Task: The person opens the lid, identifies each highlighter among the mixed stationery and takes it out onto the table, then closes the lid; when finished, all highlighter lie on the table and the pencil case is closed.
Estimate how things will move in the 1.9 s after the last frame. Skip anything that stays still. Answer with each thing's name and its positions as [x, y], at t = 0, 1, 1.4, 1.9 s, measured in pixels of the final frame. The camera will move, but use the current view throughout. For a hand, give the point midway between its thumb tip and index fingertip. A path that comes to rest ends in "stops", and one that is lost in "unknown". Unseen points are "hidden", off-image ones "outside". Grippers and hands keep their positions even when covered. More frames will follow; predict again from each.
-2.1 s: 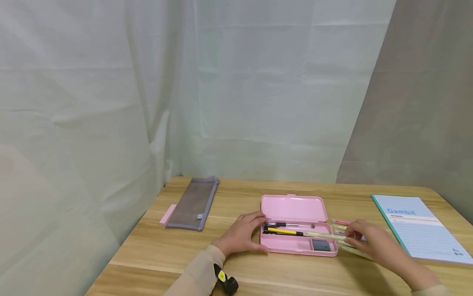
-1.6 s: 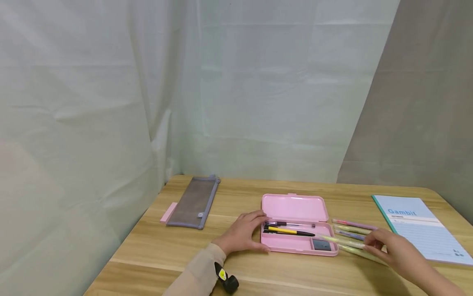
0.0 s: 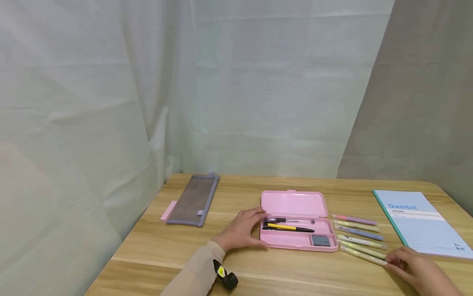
left hand: [261, 231] [260, 227] [256, 216] [251, 198]
right hand: [379, 266] [376, 250] [361, 230] [333, 210]

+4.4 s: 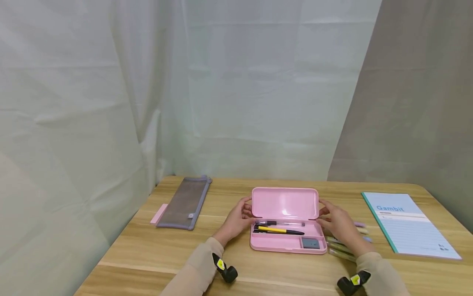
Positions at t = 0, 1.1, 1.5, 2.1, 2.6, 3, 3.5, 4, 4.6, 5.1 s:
pink plastic pencil case: [287, 222] [288, 224] [287, 224] [288, 227] [288, 231] [288, 234] stops
left hand: [247, 208] [249, 212] [250, 213] [250, 216] [253, 215] [254, 217] [261, 226] [265, 232] [264, 235] [264, 236]
right hand: [310, 212] [308, 195] [308, 196] [310, 203] [312, 213] [312, 221] [310, 230] [307, 234] [298, 233] [298, 235]

